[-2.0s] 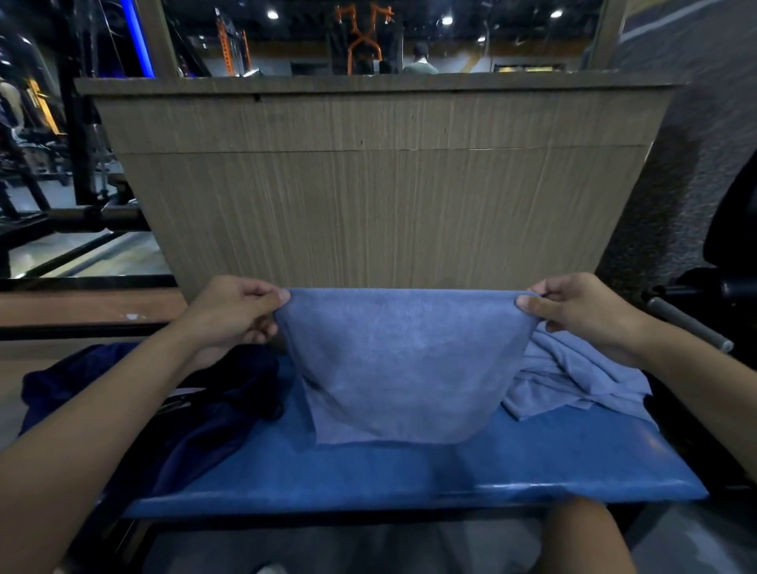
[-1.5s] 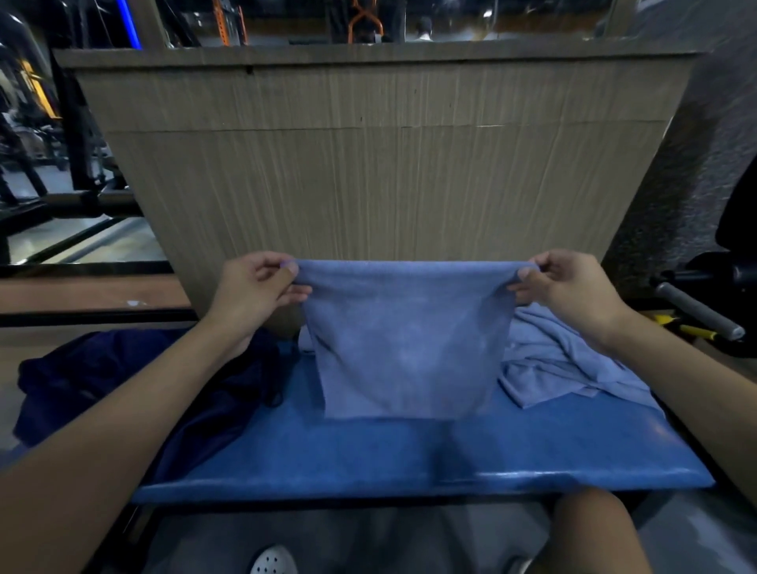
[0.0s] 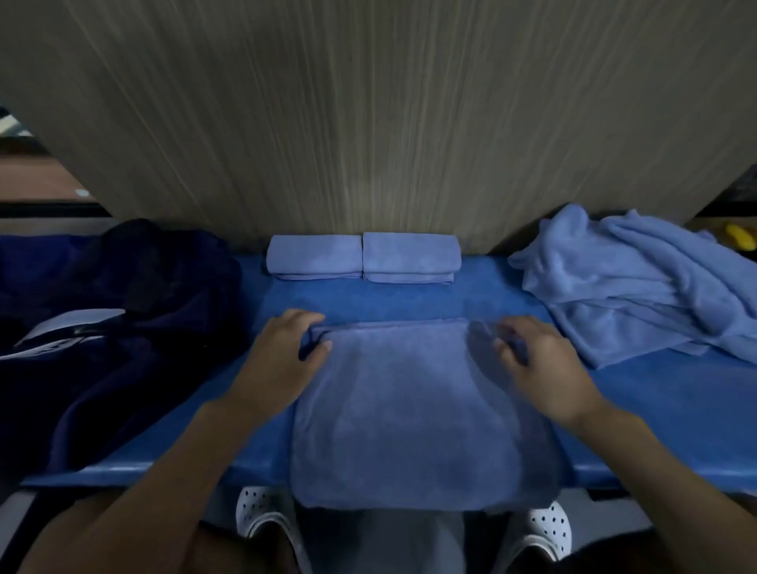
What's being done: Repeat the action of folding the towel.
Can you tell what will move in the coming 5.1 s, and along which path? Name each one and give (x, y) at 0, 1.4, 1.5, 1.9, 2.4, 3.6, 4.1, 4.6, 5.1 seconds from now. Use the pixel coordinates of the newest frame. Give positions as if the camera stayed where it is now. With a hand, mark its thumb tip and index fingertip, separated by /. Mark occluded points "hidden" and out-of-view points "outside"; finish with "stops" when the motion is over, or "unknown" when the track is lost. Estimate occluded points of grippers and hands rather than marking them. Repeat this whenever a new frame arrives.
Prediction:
light blue towel: (420, 414) (420, 406) (420, 407) (421, 401) (435, 403) (607, 422) (571, 359) (561, 370) (546, 379)
left hand: (325, 342)/(322, 325) (331, 338)/(317, 343) (328, 341)/(321, 341) (317, 328)/(312, 329) (302, 307)/(289, 319) (120, 21)/(133, 62) (132, 61)/outside outside/(122, 49) (137, 89)/(168, 101)
right hand: (498, 345)/(495, 334) (489, 331)/(500, 336) (490, 329)/(498, 332) (502, 313)/(501, 318) (595, 290)/(586, 312) unknown

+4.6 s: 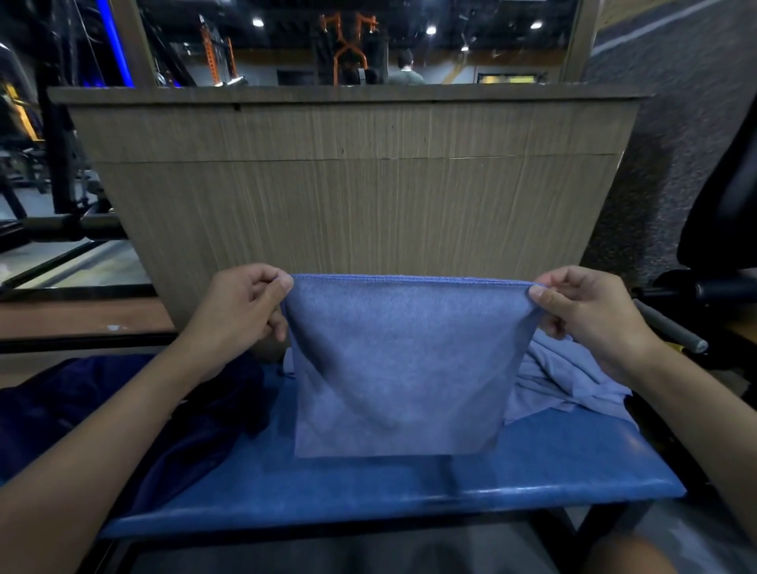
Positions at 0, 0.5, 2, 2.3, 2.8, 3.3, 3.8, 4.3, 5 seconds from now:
light blue towel: (405, 365) (403, 370) (403, 457) (403, 450) (399, 449) (398, 445) (397, 442) (398, 447) (395, 449)
left hand: (286, 276)/(291, 288) (288, 294)/(294, 296) (310, 452)/(309, 460) (319, 418)/(321, 428) (323, 408)/(321, 423) (329, 413)/(324, 409) (319, 471)/(315, 444) (319, 470)/(315, 453) (377, 438)/(379, 424)
right hand: (531, 287)/(534, 292) (530, 296)/(530, 305) (504, 457)/(506, 462) (480, 415)/(480, 422) (465, 408)/(467, 417) (459, 411)/(472, 399) (471, 463)/(475, 432) (478, 469)/(476, 433) (428, 436)/(432, 420)

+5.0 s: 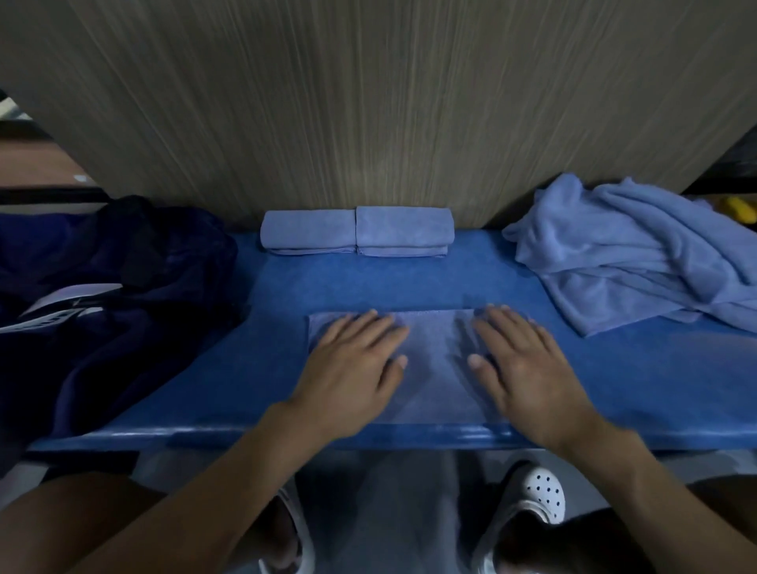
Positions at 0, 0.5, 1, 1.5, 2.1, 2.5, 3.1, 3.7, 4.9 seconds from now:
light blue towel: (423, 367) (424, 364) (421, 365) (418, 367) (399, 378) (395, 374) (397, 369) (397, 363) (395, 376)
left hand: (398, 355)/(400, 330) (394, 378)/(389, 324) (366, 363)/(367, 320) (379, 361)/(376, 333) (386, 365)/(369, 355) (368, 328)/(355, 335) (361, 289)/(348, 296) (358, 279)/(354, 276) (366, 324)/(351, 324)
right hand: (475, 354)/(479, 326) (465, 356)/(470, 329) (470, 358)/(473, 328) (468, 368)/(482, 350) (433, 346)/(439, 325) (412, 326)/(415, 308) (430, 295)/(448, 299) (435, 288)/(439, 283) (423, 315)/(440, 321)

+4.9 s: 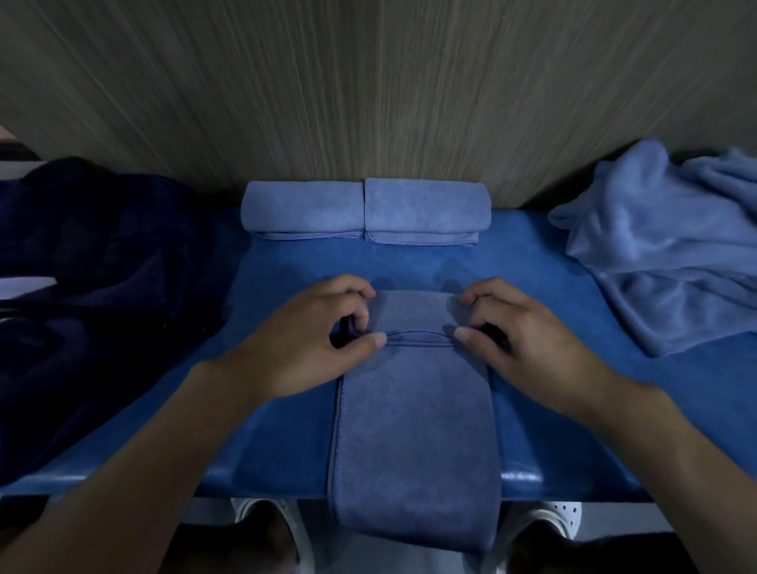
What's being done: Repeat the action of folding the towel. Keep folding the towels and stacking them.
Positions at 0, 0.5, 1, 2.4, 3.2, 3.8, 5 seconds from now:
light blue towel: (416, 412) (417, 411) (419, 382) (419, 347) (427, 373) (336, 293) (311, 255)
left hand: (379, 339)/(358, 339) (382, 338)/(367, 293) (376, 312)/(375, 254) (380, 338)/(378, 304) (405, 410)/(422, 352) (307, 305)/(283, 253) (288, 253)/(275, 234)
right hand: (456, 332)/(475, 338) (456, 339)/(463, 284) (461, 321)/(466, 286) (459, 348)/(473, 310) (469, 408)/(458, 335) (355, 312)/(369, 270) (374, 269)/(396, 243)

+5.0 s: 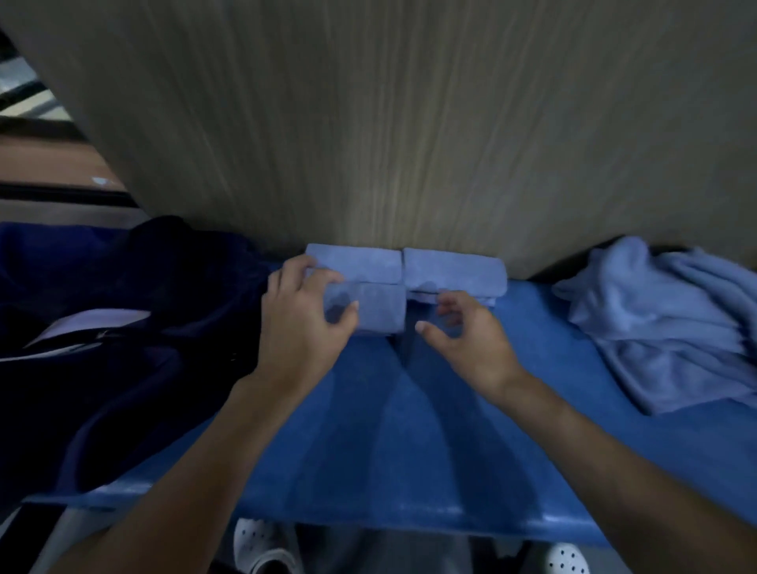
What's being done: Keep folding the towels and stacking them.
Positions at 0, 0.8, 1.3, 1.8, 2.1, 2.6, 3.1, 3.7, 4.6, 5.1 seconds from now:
light blue towel: hidden (734, 293) outside (734, 392) (549, 441) (518, 427) (544, 433) (561, 431) (716, 411) (731, 418)
left hand: (352, 305)/(339, 289) (685, 280)/(684, 248) outside (712, 218)/(736, 231) (494, 360)/(502, 354) (475, 456)/(449, 443) (482, 432)/(476, 431) (508, 403)/(498, 359) (514, 127)/(506, 146) (451, 234)/(485, 193)
right hand: (415, 323)/(432, 302) outside outside outside (639, 362)/(626, 366) (608, 412)/(615, 398) (656, 405)/(666, 414) (708, 429)/(707, 421) outside outside

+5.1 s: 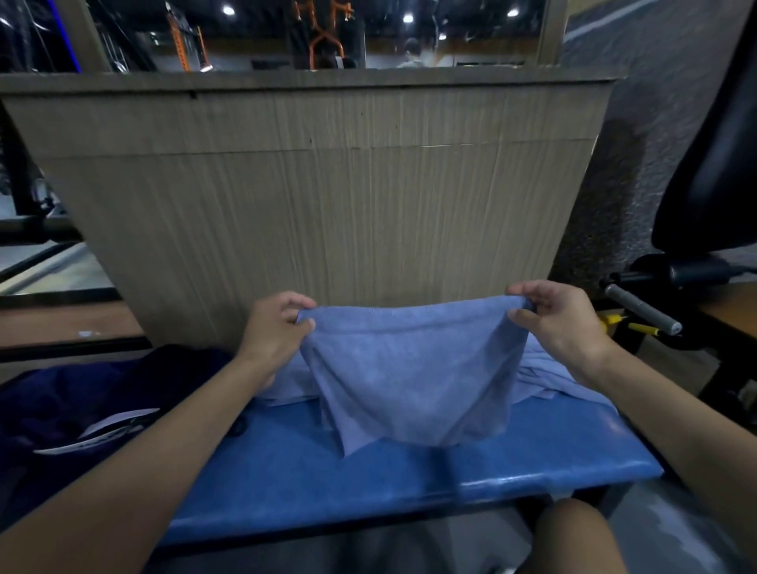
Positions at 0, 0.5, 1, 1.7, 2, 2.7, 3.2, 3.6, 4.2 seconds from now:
light blue towel: (416, 372) (409, 385) (405, 366) (407, 366) (406, 378) (403, 391) (398, 460) (396, 456) (399, 462)
left hand: (310, 323)/(315, 307) (309, 324)/(314, 291) (299, 298)/(300, 277) (280, 292)/(286, 294) (289, 303)/(293, 308) (301, 372)/(311, 381) (329, 447)/(324, 461) (343, 441)/(350, 440) (340, 423)/(340, 408)
right hand: (507, 310)/(506, 292) (513, 318)/(515, 305) (516, 312)/(518, 309) (522, 300)/(521, 303) (519, 303)/(522, 314) (503, 382)/(504, 389) (493, 457)/(483, 461) (458, 442)/(453, 439) (456, 420)/(453, 407)

